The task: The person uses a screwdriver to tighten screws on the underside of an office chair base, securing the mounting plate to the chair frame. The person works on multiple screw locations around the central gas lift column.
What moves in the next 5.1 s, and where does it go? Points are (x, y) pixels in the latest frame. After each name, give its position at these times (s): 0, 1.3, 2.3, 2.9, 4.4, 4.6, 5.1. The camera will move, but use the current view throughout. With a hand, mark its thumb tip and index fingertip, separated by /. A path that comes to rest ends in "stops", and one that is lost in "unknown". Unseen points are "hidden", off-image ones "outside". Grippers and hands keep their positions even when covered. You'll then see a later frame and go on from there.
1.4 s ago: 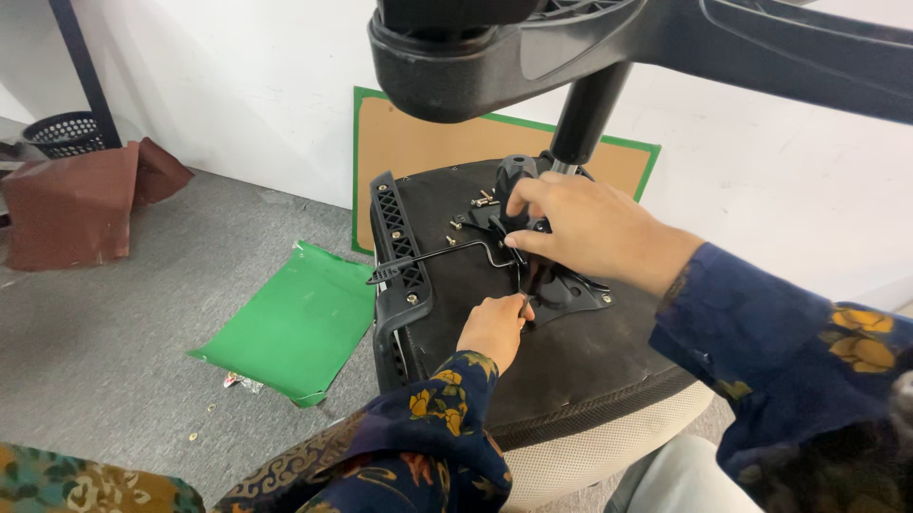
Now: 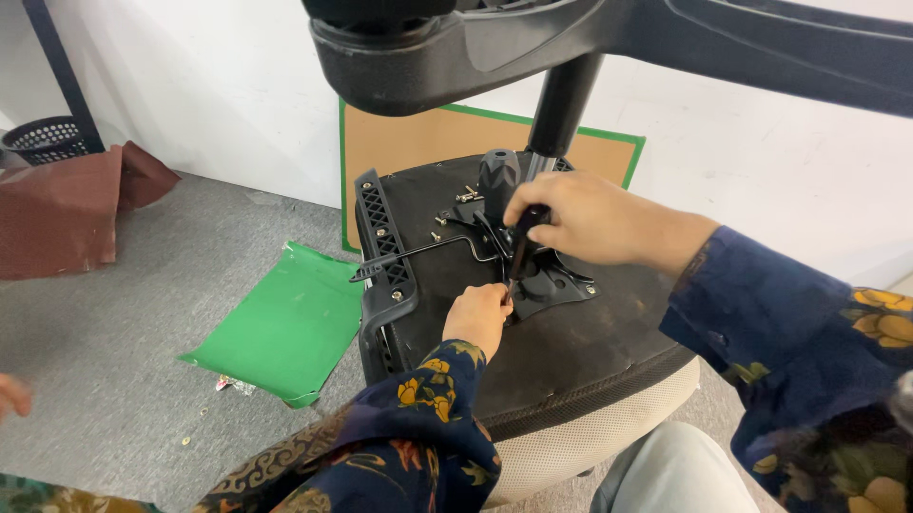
black-handled screwdriver: (522, 251) (564, 276) (536, 290) (531, 296) (535, 278) (532, 275) (526, 273)
right hand: (530, 239)/(512, 223) (568, 271)/(582, 262) (536, 331)/(527, 326) (531, 335)/(525, 328) (532, 280)/(538, 256) (531, 275)/(536, 253) (523, 278)/(527, 255)

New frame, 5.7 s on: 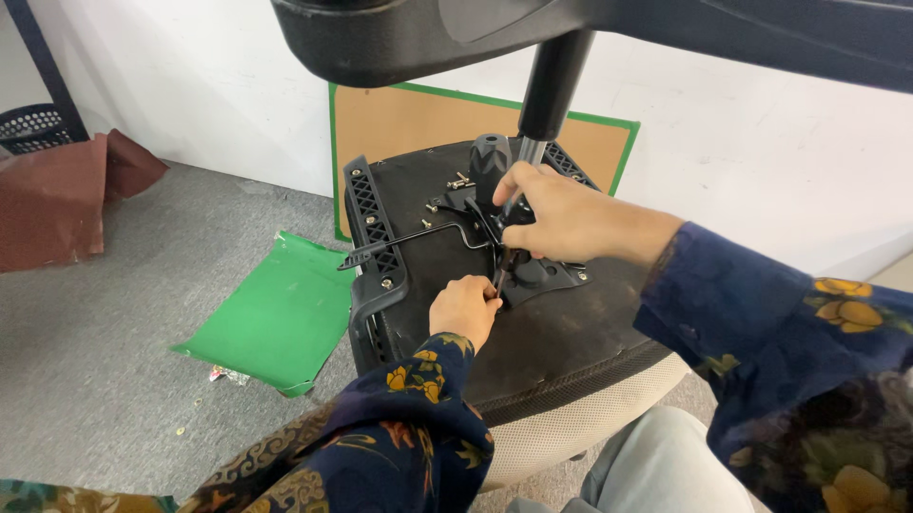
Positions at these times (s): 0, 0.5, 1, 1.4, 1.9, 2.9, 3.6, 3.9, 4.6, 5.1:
right hand: (504, 232)/(504, 202) (489, 213)/(515, 197) (499, 212)/(512, 199) (513, 217)/(502, 203) (509, 208)/(518, 186) (514, 202)/(534, 202) (497, 197)/(521, 187) (508, 236)/(489, 211) (506, 197)/(534, 190) (518, 191)/(541, 187)

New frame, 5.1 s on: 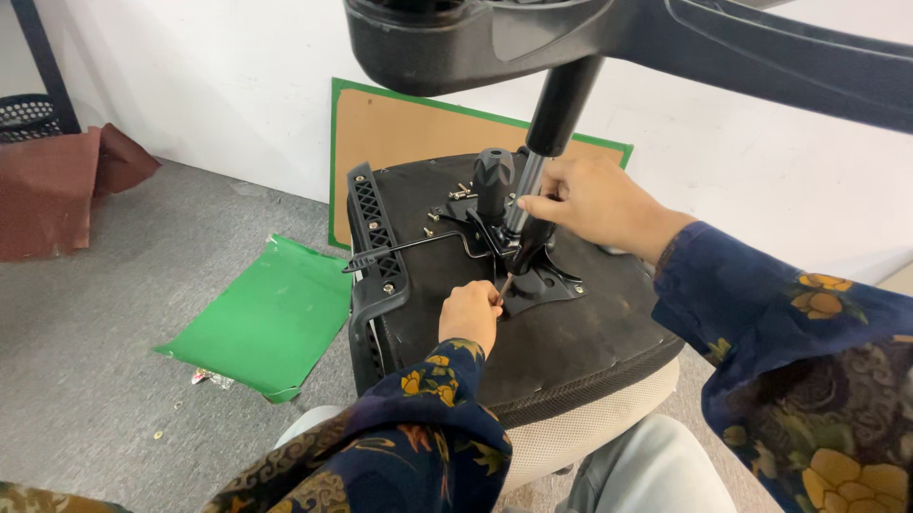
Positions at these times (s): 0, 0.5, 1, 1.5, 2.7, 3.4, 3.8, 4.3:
black-handled screwdriver: (524, 254) (521, 258) (508, 265) (558, 291) (527, 274) (528, 283) stops
left hand: (501, 307)/(498, 302) (487, 317)/(497, 306) (487, 324)/(491, 307) (493, 317)/(488, 314) (498, 311)/(487, 313) (500, 322)/(484, 302) (517, 336)/(484, 301) (514, 337)/(488, 301)
right hand: (526, 207)/(548, 204) (516, 223)/(526, 215) (496, 246)/(496, 209) (587, 270)/(594, 262) (504, 302)/(520, 298) (501, 311)/(518, 303) stops

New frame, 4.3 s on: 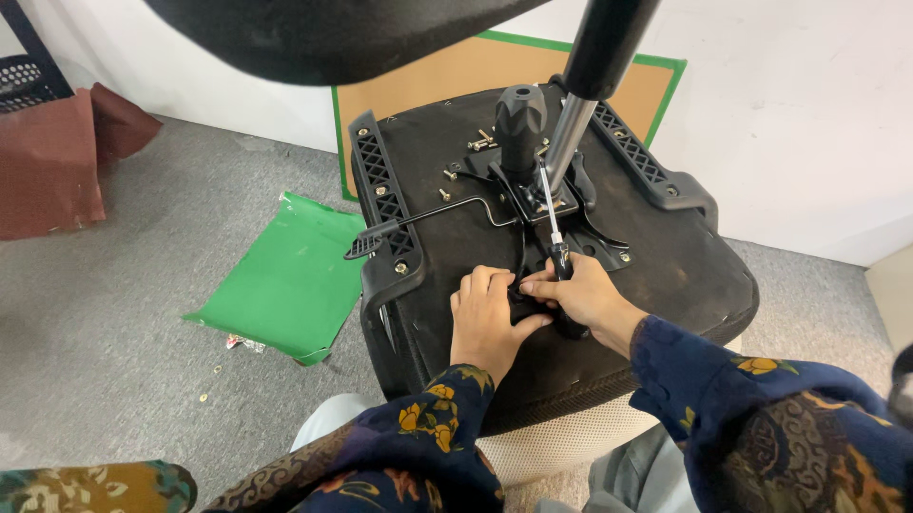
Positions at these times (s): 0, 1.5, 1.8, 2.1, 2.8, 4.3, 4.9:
black-handled screwdriver: (559, 254) (555, 251) (561, 244) (570, 249) (575, 277) (553, 283) (544, 257)
left hand: (545, 319)/(513, 278) (543, 321)/(509, 276) (538, 324)/(517, 268) (538, 325)/(524, 269) (517, 301)/(509, 298) (518, 301)/(511, 291) (519, 297)/(511, 290)
right hand: (528, 287)/(546, 278) (524, 290)/(546, 282) (528, 275)/(553, 269) (542, 278)/(561, 276) (595, 284)/(583, 261) (564, 265)/(558, 262) (558, 254)/(540, 219)

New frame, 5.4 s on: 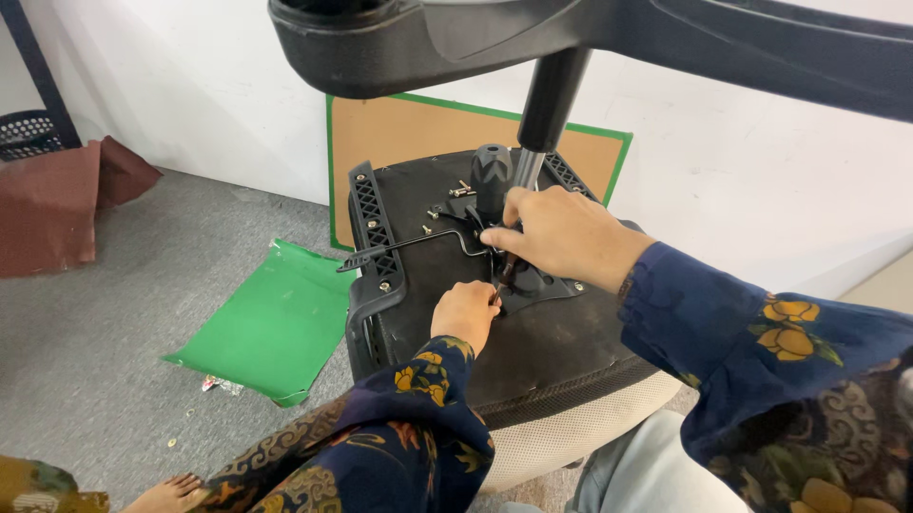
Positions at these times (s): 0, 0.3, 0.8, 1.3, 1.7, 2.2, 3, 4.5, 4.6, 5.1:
black-handled screwdriver: (511, 262) (516, 256) (524, 257) (512, 254) (508, 252) (508, 247) (514, 249) (534, 252) (526, 247) (522, 254)
right hand: (498, 241)/(525, 224) (533, 242)/(515, 229) (522, 229)/(530, 212) (507, 220)/(530, 218) (524, 241)/(502, 223) (501, 225)/(517, 202) (519, 230)/(507, 207) (529, 227)/(527, 206) (540, 233)/(521, 213) (517, 224)/(534, 226)

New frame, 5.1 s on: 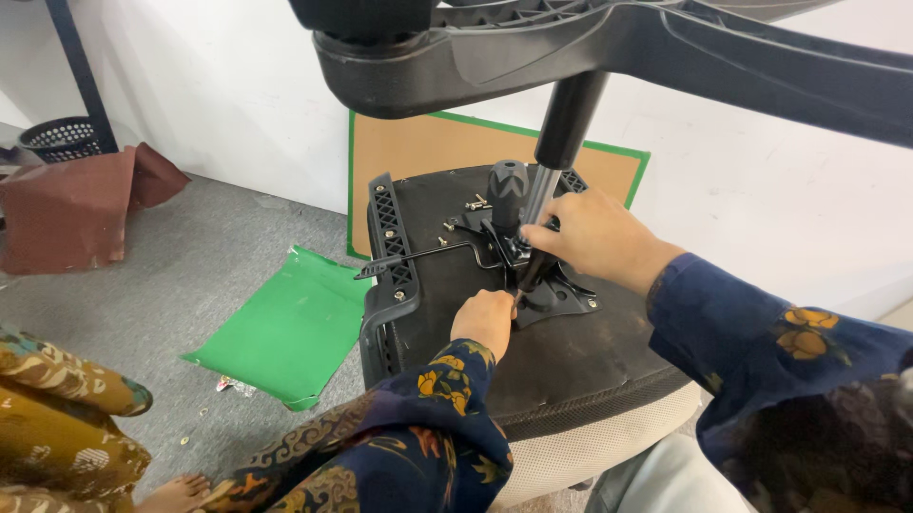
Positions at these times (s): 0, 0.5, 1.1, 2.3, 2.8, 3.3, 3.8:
left hand: (508, 313)/(507, 316) (513, 315)/(510, 314) (511, 315)/(510, 315) (508, 315)/(506, 315) (509, 323)/(503, 315) (504, 309)/(509, 306) (507, 320)/(519, 302)
right hand: (531, 237)/(548, 239) (535, 237)/(536, 226) (546, 252)/(532, 231) (530, 240)/(544, 231) (537, 256)/(528, 239) (528, 255)/(538, 234) (531, 244)/(537, 245)

